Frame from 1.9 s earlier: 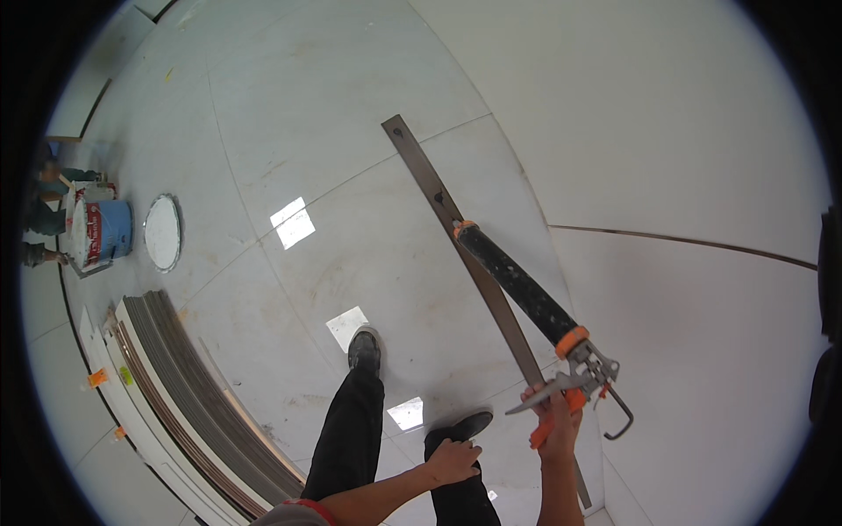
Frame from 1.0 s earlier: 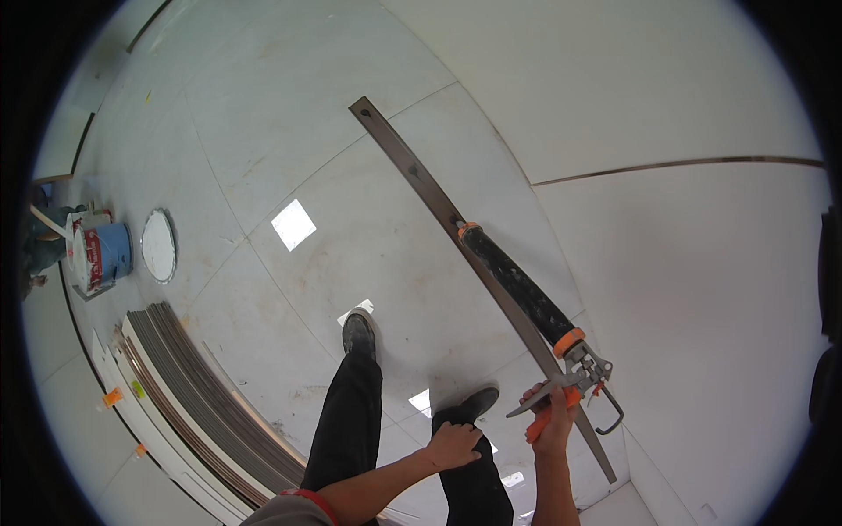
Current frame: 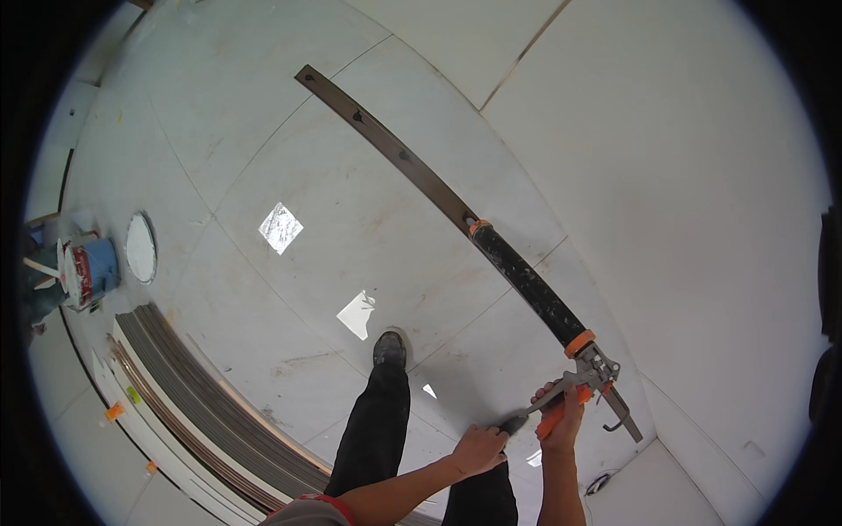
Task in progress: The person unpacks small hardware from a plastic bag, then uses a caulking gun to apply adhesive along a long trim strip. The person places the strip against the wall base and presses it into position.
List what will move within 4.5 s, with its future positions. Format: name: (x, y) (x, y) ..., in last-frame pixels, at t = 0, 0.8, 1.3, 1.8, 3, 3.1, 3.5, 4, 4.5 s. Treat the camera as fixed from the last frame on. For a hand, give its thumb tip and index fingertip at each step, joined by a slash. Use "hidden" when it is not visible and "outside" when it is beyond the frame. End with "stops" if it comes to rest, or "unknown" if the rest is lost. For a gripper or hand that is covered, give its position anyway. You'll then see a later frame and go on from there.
black and orange caulking gun: (541, 297) (580, 366) (575, 369) (598, 409) (603, 407) (601, 406) (604, 415) (605, 419) (617, 431)
left hand: (502, 459)/(499, 442) (502, 477)/(503, 461) (497, 476)/(497, 462) (494, 477)/(492, 462) (552, 509)/(555, 499) (551, 510)/(554, 499) (549, 502)/(552, 489) (535, 501)/(537, 487) (523, 482)/(524, 468)
right hand: (571, 387)/(559, 384) (591, 439)/(581, 434) (583, 435)/(571, 432) (596, 473)/(586, 470) (609, 461)/(600, 457) (608, 461)/(600, 457) (613, 474)/(604, 470) (611, 472)/(602, 469) (617, 477)/(611, 474)

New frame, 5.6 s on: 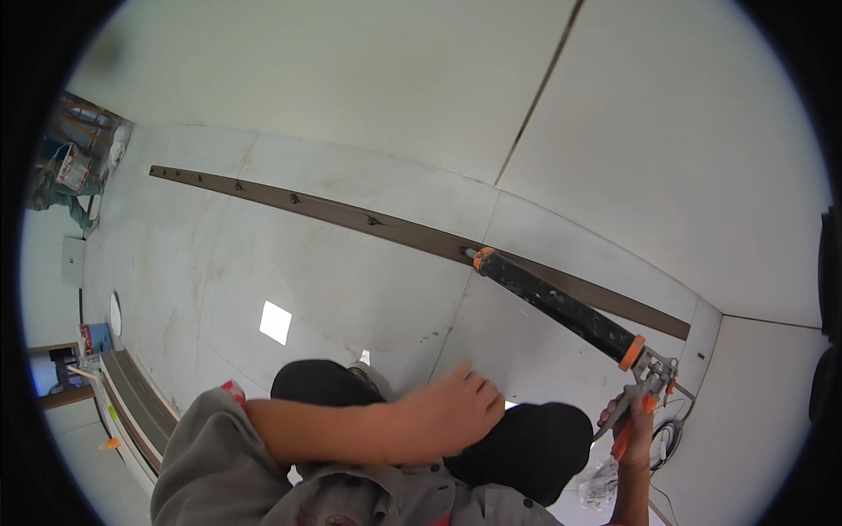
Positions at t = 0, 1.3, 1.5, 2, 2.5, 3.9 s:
black and orange caulking gun: (574, 314) (618, 366) (619, 370) (650, 404) (644, 404) (685, 404)
left hand: (468, 421)/(486, 399) (598, 327)/(593, 342) (594, 324)/(595, 339) (647, 362)/(637, 375) (641, 362)/(632, 376) (684, 364)/(676, 376)
right hand: (640, 397)/(622, 396) (643, 452)/(631, 446) (635, 456)/(627, 451) (638, 486)/(632, 479) (632, 484)/(624, 478) (674, 491)/(662, 459)

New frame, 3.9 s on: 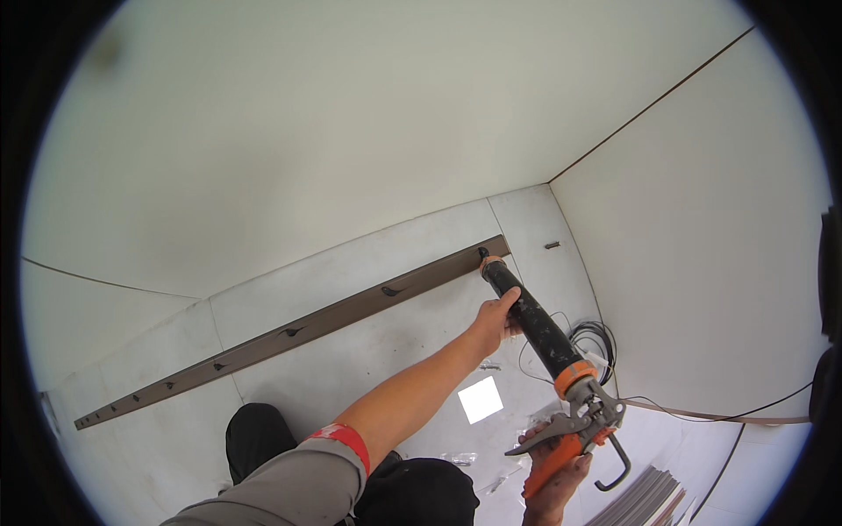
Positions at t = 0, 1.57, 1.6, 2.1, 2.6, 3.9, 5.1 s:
black and orange caulking gun: (545, 337) (455, 361) (454, 360) (429, 342) (447, 369) (392, 372) (224, 455)
left hand: (516, 288)/(523, 304) (407, 328)/(428, 332) (404, 328)/(426, 331) (376, 320)/(405, 323) (420, 353)/(428, 357) (334, 352)/(359, 350) (152, 476)/(163, 449)
right hand: (598, 455)/(557, 420) (560, 476)/(545, 430) (553, 474)/(540, 429) (547, 433)/(540, 394) (556, 442)/(536, 426) (496, 429)/(489, 411) (474, 424)/(468, 409)

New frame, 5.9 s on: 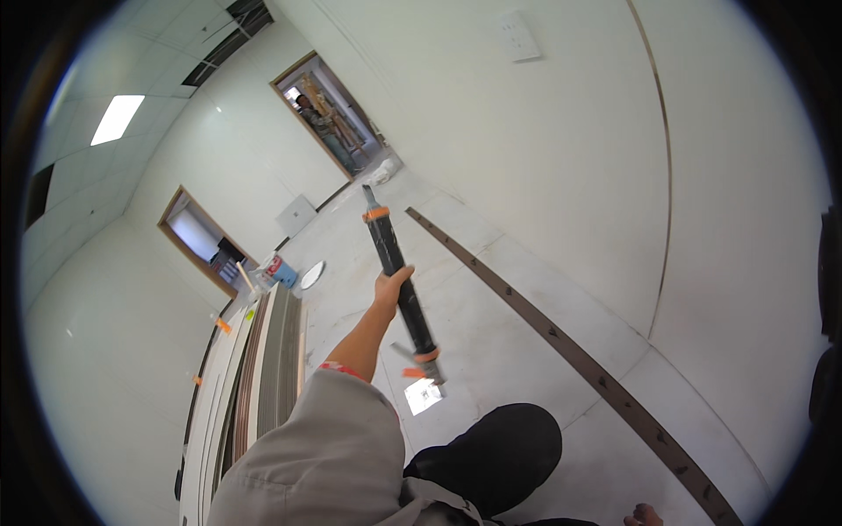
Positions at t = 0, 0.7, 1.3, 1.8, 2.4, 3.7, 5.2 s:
black and orange caulking gun: (404, 293) (419, 348) (449, 317) (437, 316) (438, 303) (423, 275) (422, 263)
left hand: (410, 269)/(405, 274) (435, 351)/(417, 344) (457, 307)/(460, 318) (455, 307)/(449, 322) (469, 308)/(456, 308) (445, 276)/(437, 282) (405, 217)/(427, 225)
right hand: (628, 519)/(638, 508) (622, 512)/(629, 513) outside outside (607, 519)/(617, 518) (616, 505)/(625, 499) (448, 350)/(459, 307)

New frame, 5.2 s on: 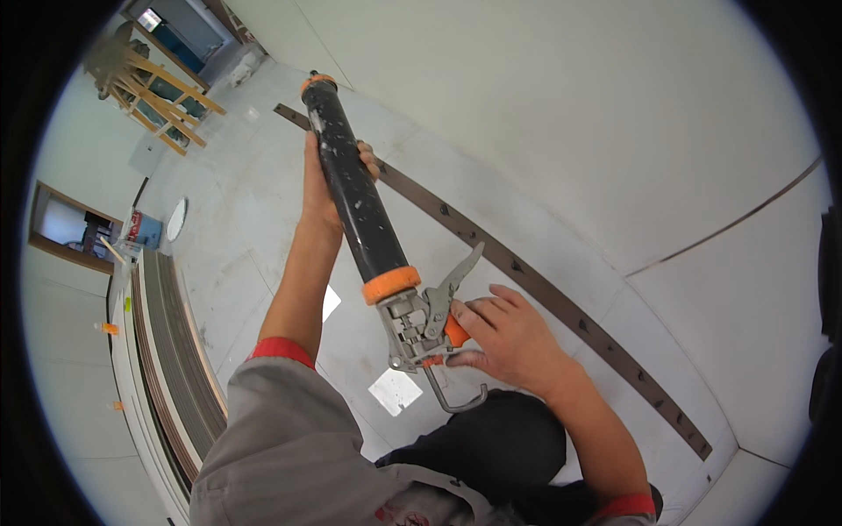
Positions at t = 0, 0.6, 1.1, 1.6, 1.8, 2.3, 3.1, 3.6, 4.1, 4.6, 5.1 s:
black and orange caulking gun: (367, 224) (314, 211) (336, 224) (343, 235) (330, 257) (324, 289) (317, 288) (464, 333) (718, 383) stops
long brown trim strip: (507, 262) (507, 262) (499, 258) (500, 259) (500, 259) (500, 259) (500, 259) (500, 259) (500, 259) (541, 314) (545, 327)
left hand: (310, 132)/(355, 143) (339, 193)/(346, 202) (355, 228)/(345, 220) (364, 230)/(352, 233) (348, 245)/(328, 246) (338, 287)/(314, 283) (316, 286)/(300, 276) (618, 308)/(639, 289) (625, 335)/(644, 311) (625, 366)/(647, 330) (616, 359)/(638, 331)
right hand: (455, 371)/(457, 301) (569, 352)/(583, 309) (630, 390)/(644, 359) (642, 452)/(653, 434) (638, 453)/(646, 441) (644, 448)/(647, 439) (611, 437)/(610, 434) (656, 419)/(651, 416) (712, 426)/(710, 423) (710, 417)/(711, 414) (711, 412)/(709, 412)

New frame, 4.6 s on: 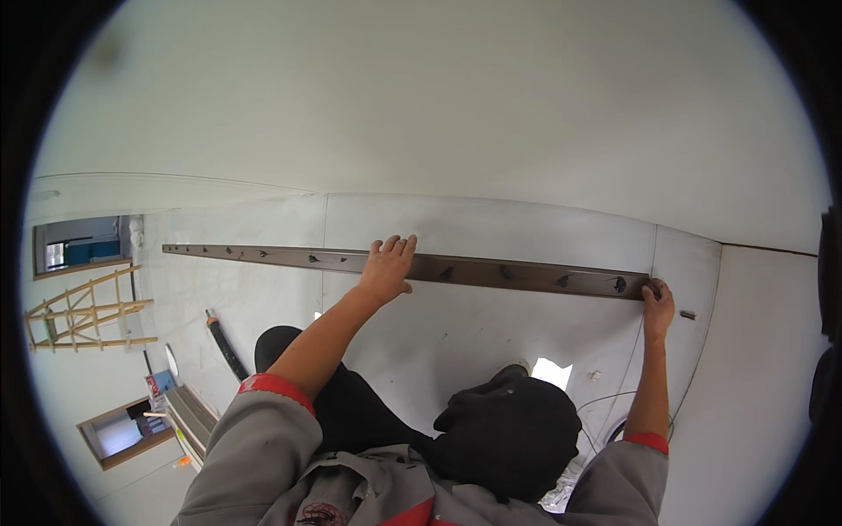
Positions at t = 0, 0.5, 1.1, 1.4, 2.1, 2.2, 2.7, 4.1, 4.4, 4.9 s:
long brown trim strip: (362, 262) (387, 265) (368, 265) (383, 258) (373, 260) (372, 258) (377, 257) stops
small brown trim connector piece: (687, 314) (687, 314) (687, 314) (687, 314) (668, 308) (668, 306) (657, 300) (655, 291) (655, 291) hidden
left hand: (409, 290)/(412, 238) (408, 282)/(416, 239) (410, 286)/(406, 270) (400, 274)/(401, 273) (389, 261)/(386, 261) (389, 260)/(386, 259) (394, 261)/(392, 260) stops
right hand: (647, 287)/(652, 280) (642, 282)/(643, 280) (650, 278)/(649, 281) (649, 283)/(649, 285) (675, 309)/(681, 313) (672, 305)/(679, 308) (660, 303)/(666, 293) (655, 292)/(658, 286) (654, 291)/(659, 287) unknown

